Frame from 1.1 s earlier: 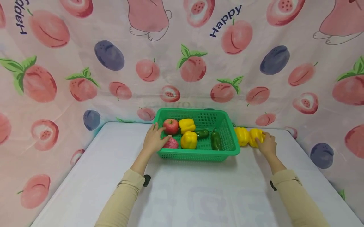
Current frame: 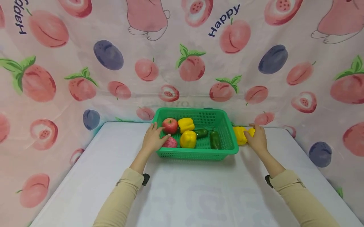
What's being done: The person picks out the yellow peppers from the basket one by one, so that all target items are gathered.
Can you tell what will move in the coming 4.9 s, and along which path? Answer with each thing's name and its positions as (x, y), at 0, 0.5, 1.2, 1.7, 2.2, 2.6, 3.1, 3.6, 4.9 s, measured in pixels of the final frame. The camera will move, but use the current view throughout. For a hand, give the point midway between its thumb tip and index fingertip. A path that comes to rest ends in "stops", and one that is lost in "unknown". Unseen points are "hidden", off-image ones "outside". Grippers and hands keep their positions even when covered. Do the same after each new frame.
right hand: (248, 128) (237, 121) (220, 118) (206, 119) (198, 118) (193, 120) (187, 124) (185, 129) (184, 138)

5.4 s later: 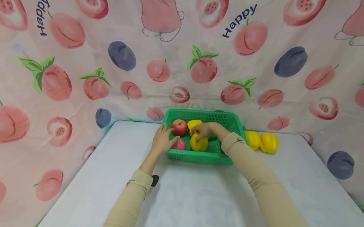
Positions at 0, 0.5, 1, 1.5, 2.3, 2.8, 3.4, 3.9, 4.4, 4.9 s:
yellow bell pepper: (199, 142) (201, 138) (203, 134) (204, 131) (211, 130) (214, 133) (215, 137) (223, 138) (238, 140) (249, 143)
right hand: (194, 139) (197, 134) (200, 129) (204, 126) (217, 125) (222, 130) (220, 135) (227, 135) (244, 134) (254, 136)

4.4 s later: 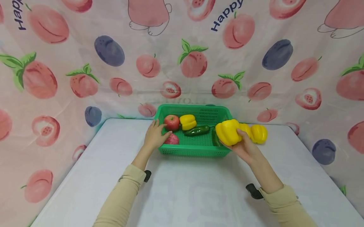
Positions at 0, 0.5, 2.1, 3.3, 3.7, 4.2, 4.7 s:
yellow bell pepper: (229, 132) (241, 133) (253, 141) (247, 147) stops
right hand: (234, 127) (244, 128) (252, 134) (245, 142) stops

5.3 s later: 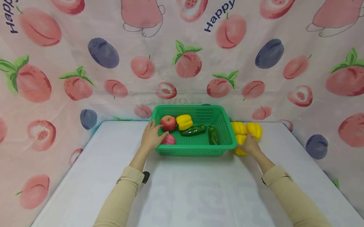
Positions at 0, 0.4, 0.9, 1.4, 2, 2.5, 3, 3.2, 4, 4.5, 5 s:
right hand: (243, 140) (242, 133) (239, 126) (233, 121) (222, 115) (212, 112) (203, 114) (200, 115) (191, 112) (187, 113) (186, 115)

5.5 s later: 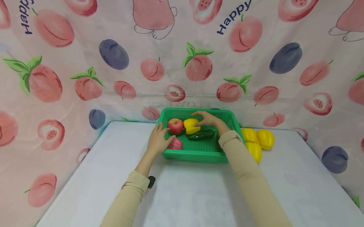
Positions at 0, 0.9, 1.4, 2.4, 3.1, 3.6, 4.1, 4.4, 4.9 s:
yellow bell pepper: (192, 126) (192, 127) (191, 127) (191, 129) (193, 126) (195, 123) (197, 121) stops

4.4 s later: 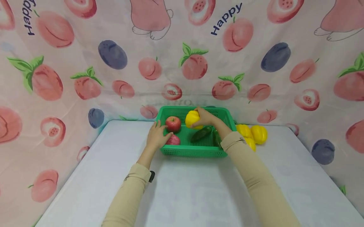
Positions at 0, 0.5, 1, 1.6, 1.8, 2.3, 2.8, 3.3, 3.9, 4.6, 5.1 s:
yellow bell pepper: (194, 120) (195, 118) (199, 116) (206, 122) (209, 123) (224, 128) (239, 133) (251, 134) (260, 137) (267, 143) (268, 146)
right hand: (193, 118) (195, 116) (199, 112) (205, 118) (207, 119) (223, 122) (238, 126) (250, 127) (261, 130) (266, 137) (267, 140)

